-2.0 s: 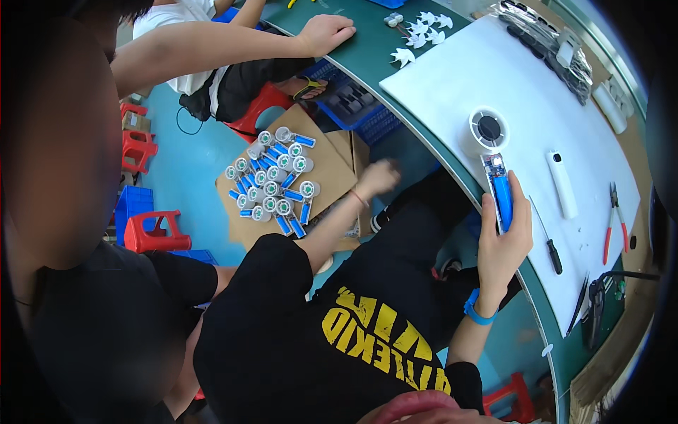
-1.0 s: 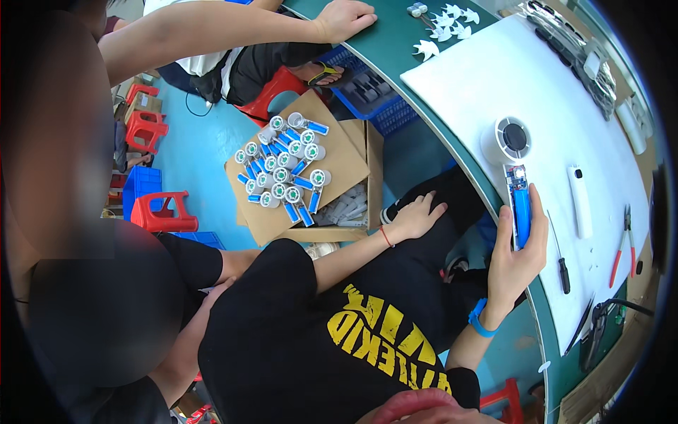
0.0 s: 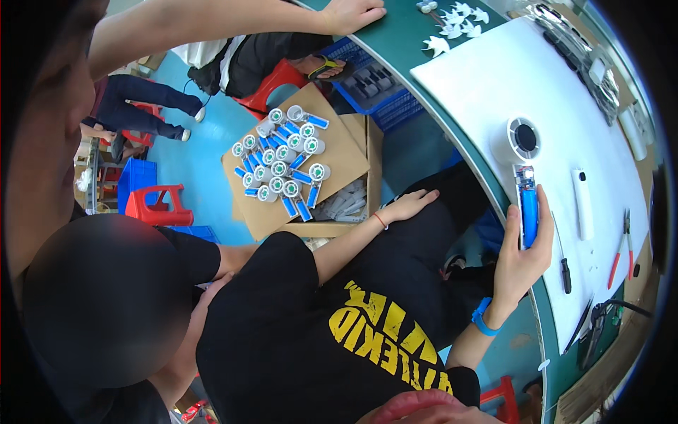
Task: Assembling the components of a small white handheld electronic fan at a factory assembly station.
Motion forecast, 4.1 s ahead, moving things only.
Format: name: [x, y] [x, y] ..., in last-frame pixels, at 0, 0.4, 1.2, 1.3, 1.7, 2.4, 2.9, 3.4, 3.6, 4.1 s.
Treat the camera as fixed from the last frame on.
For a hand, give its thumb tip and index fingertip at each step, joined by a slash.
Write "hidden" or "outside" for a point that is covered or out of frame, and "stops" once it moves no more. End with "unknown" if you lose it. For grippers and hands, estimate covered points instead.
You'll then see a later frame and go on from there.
white handheld fan body with blue battery: [524, 180] [526, 180] [528, 182] [527, 178] [523, 181] [520, 176] [524, 155] stops
white handle cover with black display: [584, 204] [584, 204] [584, 204] [584, 204] [584, 204] [584, 204] [584, 204] [581, 198] [570, 220] [568, 219]
round fan insert with grille and blades: [523, 139] [526, 139] [531, 143] [528, 138] [523, 140] [520, 133] [523, 112] stops
left hand: [435, 193]/[429, 197] [360, 178]/[356, 171] [325, 166]/[317, 158] [335, 173]/[329, 165] [405, 221]/[402, 220] [329, 161]/[322, 151] [497, 194]/[504, 165] [507, 200]/[510, 163] [538, 238]/[564, 194] [539, 247]/[563, 198]
right hand: [516, 205]/[540, 188] [522, 208]/[543, 192] [527, 210]/[548, 195] [526, 206]/[546, 189] [521, 207]/[541, 191] [519, 209]/[541, 194] [505, 191]/[534, 169] [569, 208]/[596, 188] [560, 220]/[597, 199] [558, 221]/[597, 204]

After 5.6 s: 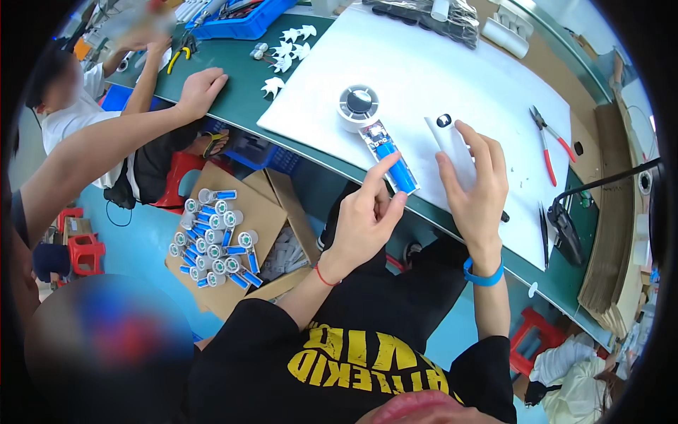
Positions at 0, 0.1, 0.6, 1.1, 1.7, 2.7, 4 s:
white handle cover with black display: [454, 148] [459, 151] [455, 151] [458, 146] [462, 152] [469, 157] [469, 148]
left hand: [403, 198]/[394, 155] [406, 199]/[398, 155] [406, 200]/[398, 157] [402, 198]/[393, 155] [412, 193]/[413, 158] [418, 183]/[426, 154] [376, 134]/[369, 121]
right hand: [445, 158]/[458, 129] [447, 158]/[461, 130] [446, 158]/[459, 133] [449, 155]/[462, 128] [465, 162]/[467, 133] [466, 167]/[469, 143] [465, 154]/[467, 131]

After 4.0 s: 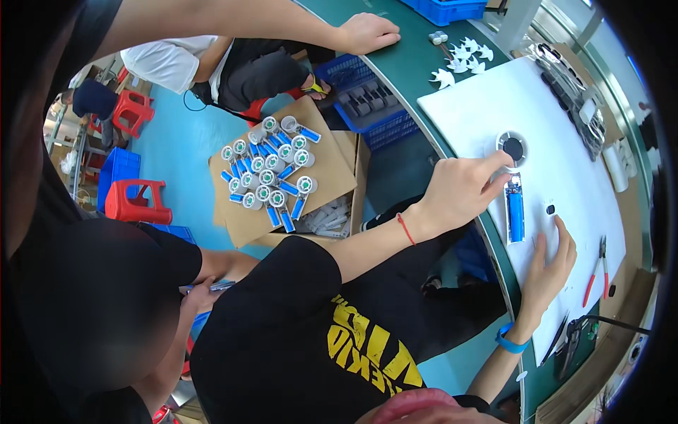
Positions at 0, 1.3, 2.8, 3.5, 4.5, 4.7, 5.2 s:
white handle cover with black display: [551, 233] [553, 233] [523, 219] [521, 215] [522, 214] [519, 215] [510, 213]
left hand: [507, 178]/[508, 165] [475, 187]/[473, 169] [501, 181]/[522, 131] [496, 183]/[526, 132] [498, 180]/[526, 132] [494, 180]/[524, 129] [503, 190]/[519, 133]
right hand: [546, 236]/[557, 219] [551, 236]/[560, 221] [513, 224]/[530, 205] [512, 222]/[528, 199] [513, 219]/[527, 199] [509, 220]/[525, 199] [499, 214]/[520, 197]

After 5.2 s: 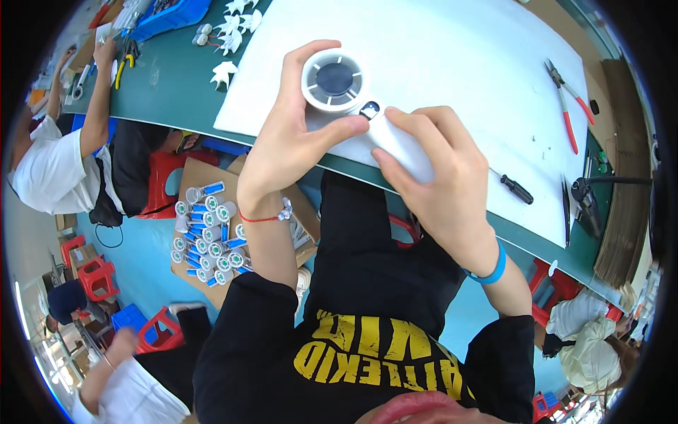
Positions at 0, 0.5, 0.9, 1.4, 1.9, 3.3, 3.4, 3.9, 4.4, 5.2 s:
white handheld fan body with blue battery: [358, 106] [347, 148] [383, 144] [407, 160] [432, 176] [556, 370] [557, 371] [559, 366] [553, 375] [546, 416]
white handle cover with black display: [399, 144] [407, 183] [432, 187] [451, 205] [470, 211] [549, 356] [549, 357] [550, 356] [545, 369] [540, 414]
round fan insert with grille and blades: [334, 79] [299, 149] [337, 145] [362, 168] [400, 145] hidden hidden hidden hidden hidden
left hand: [369, 128]/[335, 46] [374, 174]/[296, 109] [414, 184]/[331, 86] [442, 199]/[362, 98] [448, 207]/[401, 91] [426, 121]/[411, 68] [421, 117]/[406, 69] [398, 110]/[394, 84] [391, 108]/[390, 86] [390, 107]/[390, 85]
right hand: [389, 154]/[395, 119] [392, 206]/[397, 148] [415, 210]/[433, 158] [426, 220]/[452, 179] [449, 221]/[446, 216] [553, 423]/[554, 415] [568, 413]/[569, 402] outside/[552, 413] [554, 402]/[580, 383] outside/[545, 420]

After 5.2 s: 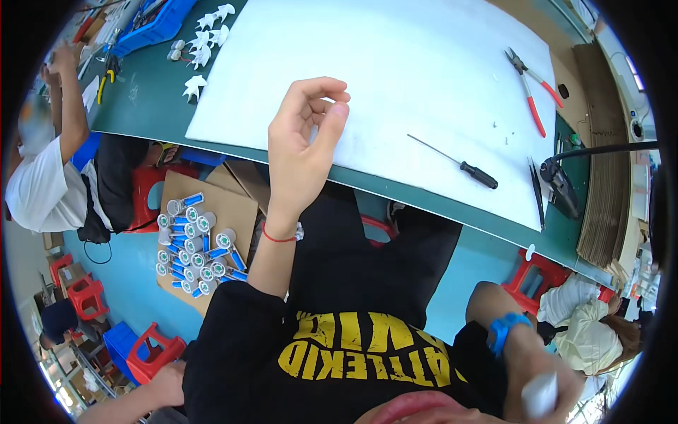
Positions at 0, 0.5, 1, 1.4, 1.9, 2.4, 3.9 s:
white handheld fan body with blue battery: [540, 401] [458, 171] [404, 171] [401, 181] [390, 161] [377, 142] [388, 179]
white handle cover with black display: [534, 399] [460, 208] [416, 195] [418, 203] [413, 184] [445, 119] [408, 100]
round fan insert with grille and blades: hidden [487, 133] [396, 138] [384, 152] [368, 131] [345, 103] [442, 151]
left hand: [341, 108]/[340, 89] [379, 141]/[366, 92] [414, 191]/[398, 100] [400, 204]/[410, 124] [393, 181]/[389, 106] [376, 143]/[364, 81] [387, 179]/[410, 174]
right hand: [526, 419]/[540, 404] [494, 173]/[439, 186] [390, 203]/[396, 180] [390, 225]/[397, 192] [392, 206]/[392, 178] [424, 137]/[432, 111] [428, 186]/[453, 115]

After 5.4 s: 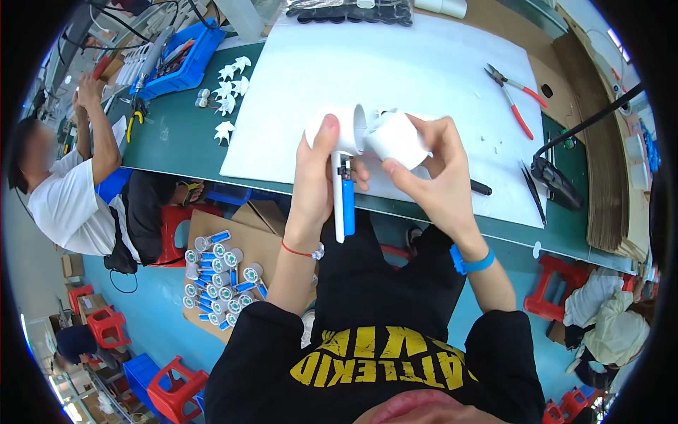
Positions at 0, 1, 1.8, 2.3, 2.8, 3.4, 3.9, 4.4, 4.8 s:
white handheld fan body with blue battery: [339, 161] [350, 170] [364, 169] [363, 169] [363, 169] [370, 194] [391, 198] [416, 224] [413, 227]
round fan insert with grille and blades: [398, 142] [393, 161] [411, 166] [413, 167] [410, 166] [443, 175] [454, 213] [452, 242] [462, 232]
black-handled screwdriver: [477, 185] [473, 163] [437, 113] stops
left hand: [333, 120]/[359, 130] [328, 123]/[369, 137] [351, 123]/[385, 141] [352, 125]/[383, 144] [350, 126]/[386, 145] [341, 145]/[392, 150] [412, 213]/[393, 167] [429, 254]/[402, 191] [431, 260]/[403, 195]
right hand: [387, 171]/[418, 141] [468, 166]/[464, 155] [410, 165]/[401, 152] [410, 166]/[404, 155] [407, 165]/[403, 153] [439, 203]/[435, 142] [435, 235]/[440, 174] [423, 254]/[424, 183] [430, 260]/[442, 189]

